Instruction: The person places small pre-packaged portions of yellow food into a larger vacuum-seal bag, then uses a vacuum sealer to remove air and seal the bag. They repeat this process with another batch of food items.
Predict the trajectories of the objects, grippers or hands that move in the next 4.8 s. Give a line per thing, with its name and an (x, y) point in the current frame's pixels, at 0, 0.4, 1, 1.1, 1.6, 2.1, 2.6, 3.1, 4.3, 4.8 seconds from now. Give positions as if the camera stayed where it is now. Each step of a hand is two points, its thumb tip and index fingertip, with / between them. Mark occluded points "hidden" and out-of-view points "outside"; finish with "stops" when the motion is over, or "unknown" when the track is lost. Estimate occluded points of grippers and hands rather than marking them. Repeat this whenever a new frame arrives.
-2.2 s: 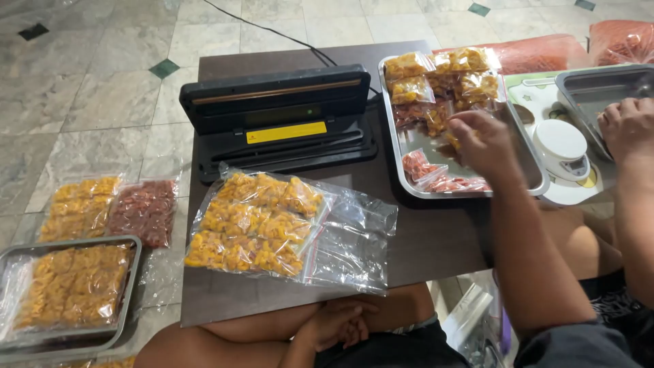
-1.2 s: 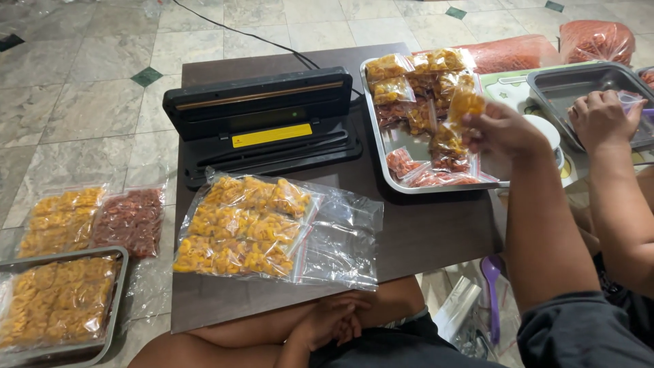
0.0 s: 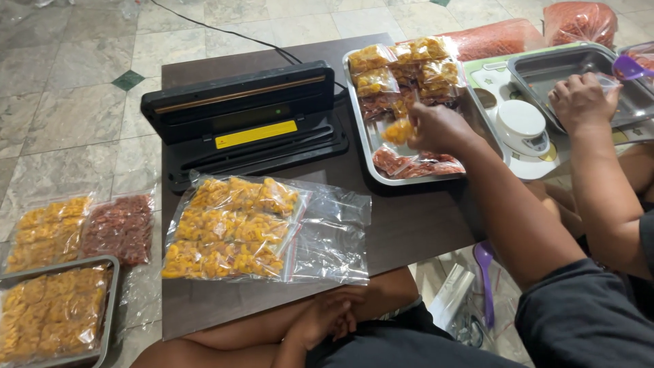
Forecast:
large clear vacuum bag: (262, 231) (262, 231) (262, 231) (262, 231) (262, 231) (262, 231) (263, 235) (259, 236) (255, 241) (253, 244)
small yellow food packet: (400, 131) (367, 244) (337, 321) (337, 319) (354, 318) (397, 237) (390, 232) (373, 239) (357, 239) (291, 253)
left hand: (351, 301)/(364, 300) (346, 322)/(338, 279) (349, 334)/(323, 299) (340, 328)/(328, 310) (363, 332)/(349, 304) (364, 306)/(352, 290) (344, 252)/(340, 257) (348, 249)/(340, 255) (351, 249)/(347, 253) (359, 248)/(352, 250)
right hand: (411, 143)/(415, 129) (378, 256)/(382, 232) (352, 337)/(332, 275) (354, 342)/(346, 310) (375, 311)/(368, 278) (414, 239)/(414, 220) (403, 236)/(404, 222) (383, 235)/(383, 223) (372, 237)/(370, 228) (323, 227)/(309, 231)

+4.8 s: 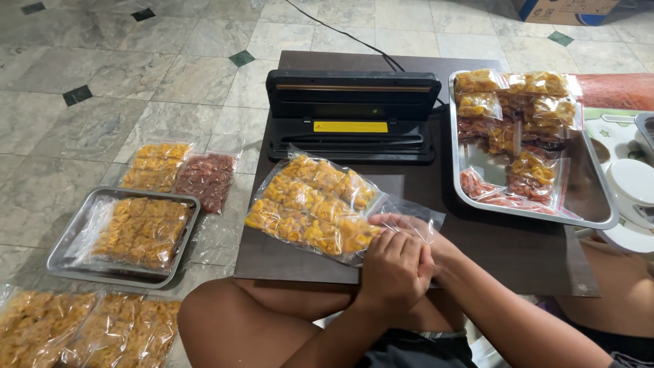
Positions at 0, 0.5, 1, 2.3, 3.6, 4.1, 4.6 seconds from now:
small yellow food packet: (358, 234) (351, 249) stops
small yellow food packet: (532, 169) (532, 169) (532, 169) (525, 154) (476, 192) (431, 209) (456, 236)
small red meat packet: (530, 188) (530, 188) (530, 188) hidden (492, 160) (518, 168) (514, 169)
left hand: (424, 249)/(416, 249) (431, 269)/(427, 258) (350, 276)/(348, 258) (362, 245)/(351, 247) (470, 212)/(457, 193) (430, 231)/(433, 231) (434, 268)/(391, 257)
right hand: (389, 222)/(373, 223) (393, 271)/(371, 249) (527, 197)/(517, 169) (524, 141)/(530, 137) (481, 192)/(497, 157) (531, 172)/(546, 134) (472, 238)/(483, 229)

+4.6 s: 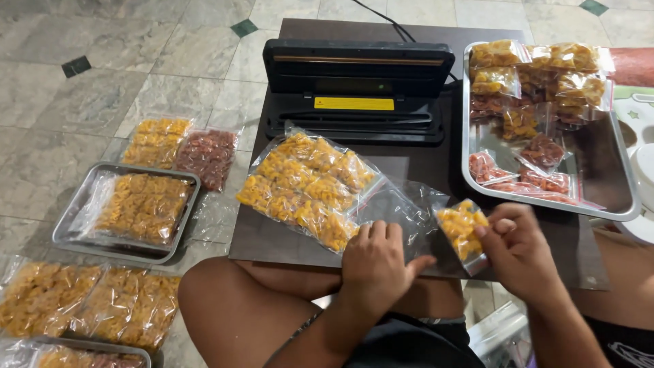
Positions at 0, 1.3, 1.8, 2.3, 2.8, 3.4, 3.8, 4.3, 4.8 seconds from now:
large clear vacuum bag: (332, 198) (329, 199) (328, 195) (331, 194) (329, 194) (330, 192) (333, 195) (339, 203) (349, 202)
small yellow food packet: (462, 230) (354, 211) stops
small yellow food packet: (519, 123) (519, 123) (519, 122) (505, 139) (569, 158) (396, 211) (375, 192) (374, 194) (380, 188)
left hand: (437, 261)/(392, 248) (372, 242)/(378, 223) (354, 234)/(344, 229) (372, 241)/(354, 212) (447, 258)/(391, 230) (417, 235)/(398, 244) (417, 249)/(399, 257) (437, 254)/(420, 264) (320, 201)/(315, 170)
right hand: (479, 230)/(492, 221) (403, 263)/(394, 244) (543, 118)/(529, 109) (508, 148)/(505, 133) (560, 168)/(604, 154) (407, 221)/(403, 214) (394, 215)/(387, 202) (394, 213)/(386, 212) (428, 245)/(413, 211)

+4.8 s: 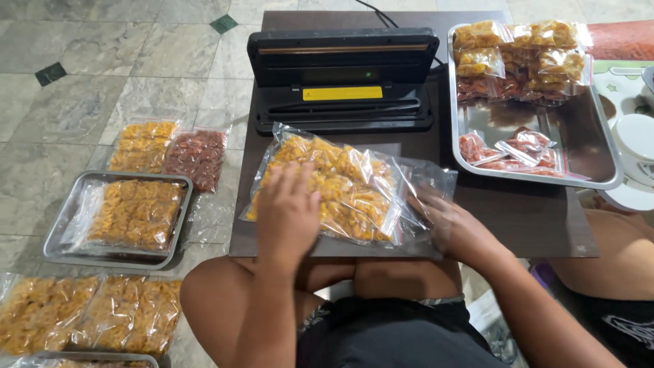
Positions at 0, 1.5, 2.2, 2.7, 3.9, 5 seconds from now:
large clear vacuum bag: (345, 192) (350, 178) (353, 167) (353, 175) (345, 189) (344, 192)
left hand: (317, 193)/(309, 162) (309, 111)/(307, 129) (305, 79)/(293, 69) (302, 121)/(298, 140) (302, 94)/(299, 107) (331, 111)/(342, 99)
right hand: (426, 229)/(409, 197) (418, 84)/(427, 84) (407, 81)/(421, 60) (364, 144)/(385, 120) (396, 85)/(395, 98) (339, 134)/(341, 98)

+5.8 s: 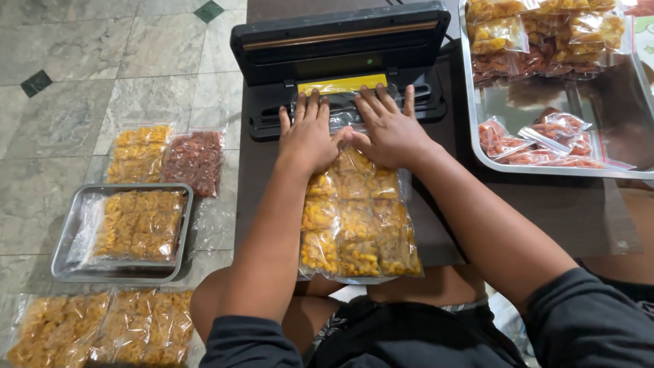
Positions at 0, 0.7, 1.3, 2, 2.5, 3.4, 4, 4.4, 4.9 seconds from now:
black vacuum sealer: (342, 72) (337, 77) (343, 84) (343, 87) (334, 90) (336, 96) (340, 88) (345, 87) (347, 86)
left hand: (349, 128)/(325, 100) (315, 93)/(276, 57) (238, 86)/(217, 104) (264, 118)/(254, 130) (259, 120)/(257, 131) (338, 101)/(310, 59) (345, 112)/(301, 60) (339, 108)/(298, 64) (325, 107)/(294, 69)
right hand: (344, 137)/(357, 98) (371, 13)/outside (407, 106)/(412, 94) (426, 115)/(420, 104) (396, 34)/(403, 26) (355, 85)/(379, 43) (351, 103)/(381, 52) (359, 92)/(389, 47) (362, 92)/(390, 44)

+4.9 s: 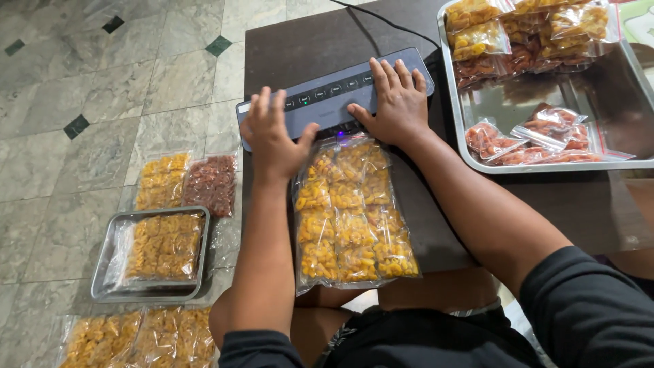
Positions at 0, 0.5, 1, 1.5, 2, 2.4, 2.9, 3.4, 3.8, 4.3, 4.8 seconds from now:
large clear vacuum bag: (349, 206) (349, 206) (349, 206) (349, 206) (349, 206) (349, 206) (349, 206) (349, 206) (347, 194) (350, 188) (352, 186)
black vacuum sealer: (334, 102) (333, 103) (330, 103) (329, 105) (331, 104) (330, 108) (327, 101) (328, 91) (325, 87) stops
left hand: (314, 125)/(284, 92) (257, 124)/(240, 141) (259, 131)/(238, 146) (260, 131)/(240, 146) (261, 132)/(239, 146) (260, 131)/(240, 152) (256, 119)/(236, 136) (228, 91)/(231, 95) (231, 71)/(237, 90) (305, 149)/(296, 159) (313, 133)/(326, 140)
right hand: (349, 106)/(373, 59) (351, 104)/(379, 48) (368, 97)/(403, 47) (356, 106)/(372, 65) (383, 95)/(436, 59) (396, 89)/(409, 67) (398, 84)/(422, 61) (391, 86)/(401, 60) (381, 110)/(401, 122) (368, 107)/(378, 98) (381, 98)/(391, 88)

